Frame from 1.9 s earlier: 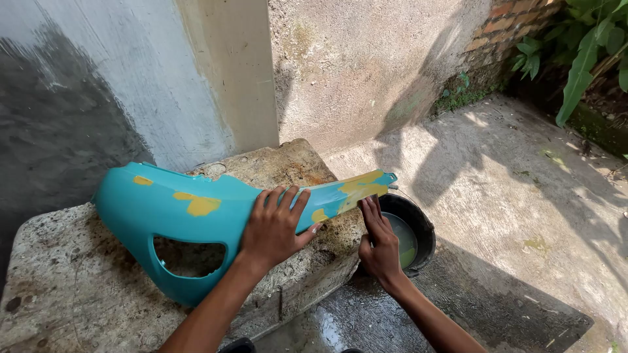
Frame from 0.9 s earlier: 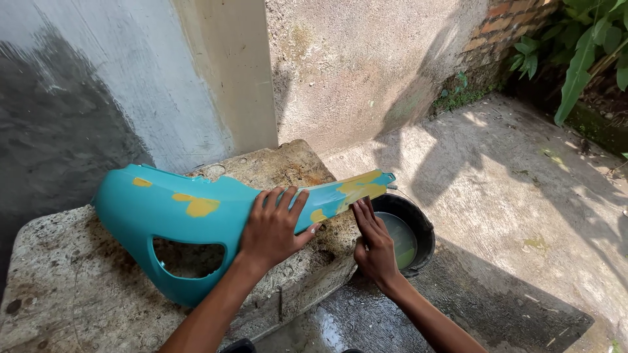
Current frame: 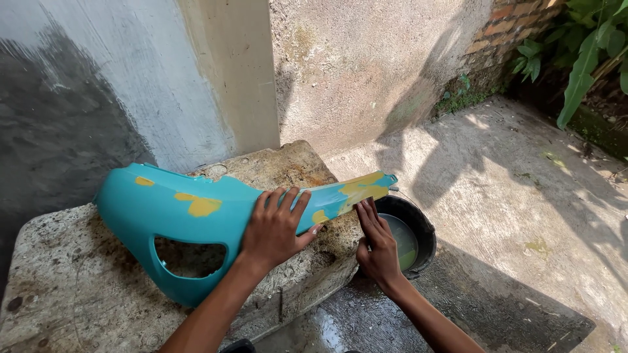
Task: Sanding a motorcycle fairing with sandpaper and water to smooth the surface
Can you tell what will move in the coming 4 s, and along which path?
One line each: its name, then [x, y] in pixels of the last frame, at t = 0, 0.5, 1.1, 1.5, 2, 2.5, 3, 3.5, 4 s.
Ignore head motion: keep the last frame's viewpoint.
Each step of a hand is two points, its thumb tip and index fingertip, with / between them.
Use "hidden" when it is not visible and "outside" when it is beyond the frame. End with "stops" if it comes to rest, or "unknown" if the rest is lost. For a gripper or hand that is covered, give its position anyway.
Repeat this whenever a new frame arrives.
small dark piece of sandpaper: [367, 203] [366, 205] [358, 210] [364, 205] [361, 207] [363, 207] [361, 207] [359, 208] [356, 210]
right hand: [368, 236]/[358, 203] [367, 236]/[355, 204] [361, 244]/[346, 211] [366, 237]/[352, 205] [363, 238]/[350, 206] [364, 240]/[352, 206] [363, 239]/[350, 206] [363, 240]/[349, 208] [362, 244]/[347, 212]

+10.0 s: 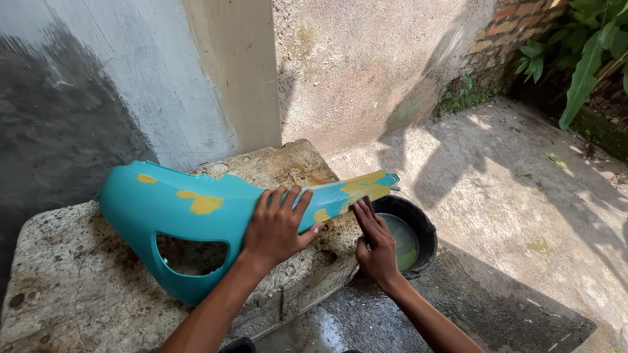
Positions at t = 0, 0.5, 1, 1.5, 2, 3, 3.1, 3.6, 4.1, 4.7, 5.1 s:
small dark piece of sandpaper: [364, 203] [365, 204] [360, 204] [362, 200] [363, 198] [363, 194] [367, 190] [369, 192] [370, 192] [360, 201] [370, 192]
right hand: [365, 235]/[354, 203] [363, 240]/[358, 200] [352, 237]/[352, 195] [355, 231]/[356, 190] [355, 229]/[356, 187] [356, 224]/[359, 183] [358, 221]/[362, 180] [361, 223]/[366, 180] [359, 224]/[366, 181] [352, 234]/[355, 189] [360, 224]/[367, 182]

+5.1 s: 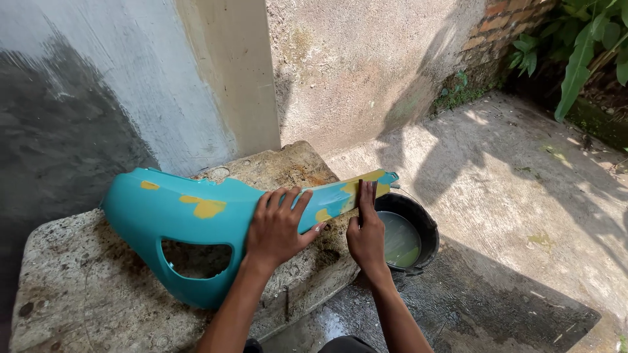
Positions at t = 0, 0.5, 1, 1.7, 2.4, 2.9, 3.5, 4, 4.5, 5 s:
small dark piece of sandpaper: [367, 189] [362, 195] [361, 199] [348, 210] [364, 194] [362, 195] [356, 202] [357, 202] [355, 204] [352, 206]
right hand: [359, 221]/[364, 179] [354, 226]/[358, 183] [350, 231]/[357, 190] [343, 248]/[346, 204] [356, 224]/[363, 182] [354, 226]/[362, 185] [349, 236]/[353, 191] [350, 236]/[351, 192] [346, 239]/[345, 195] [348, 243]/[346, 200]

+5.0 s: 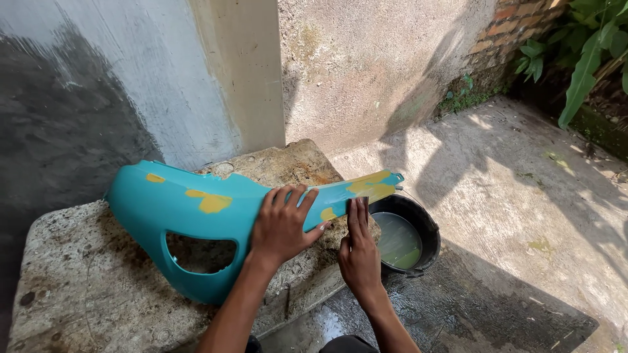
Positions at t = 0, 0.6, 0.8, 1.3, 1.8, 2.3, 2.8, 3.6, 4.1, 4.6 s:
small dark piece of sandpaper: [359, 205] [362, 202] [367, 188] [367, 189] [367, 193] [366, 195] [362, 198] [367, 192] stops
right hand: [353, 242]/[353, 199] [357, 238]/[355, 194] [361, 223]/[361, 182] [361, 223]/[362, 181] [359, 228]/[367, 187] [357, 230]/[366, 190] [354, 233]/[358, 191] [361, 225]/[362, 184] stops

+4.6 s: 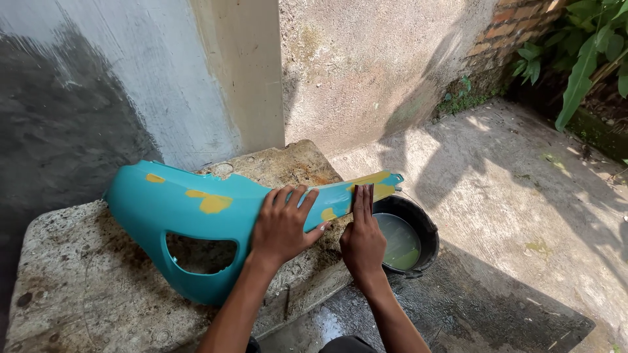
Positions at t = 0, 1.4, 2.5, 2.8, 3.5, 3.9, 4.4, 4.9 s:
small dark piece of sandpaper: [363, 193] [362, 192] [360, 202] [364, 195] [361, 208] [365, 196] stops
right hand: [358, 225]/[361, 188] [357, 229]/[358, 187] [355, 244]/[355, 200] [359, 231]/[360, 189] [356, 247]/[355, 202] [360, 233]/[360, 191] [359, 236]/[359, 194] [357, 239]/[354, 194]

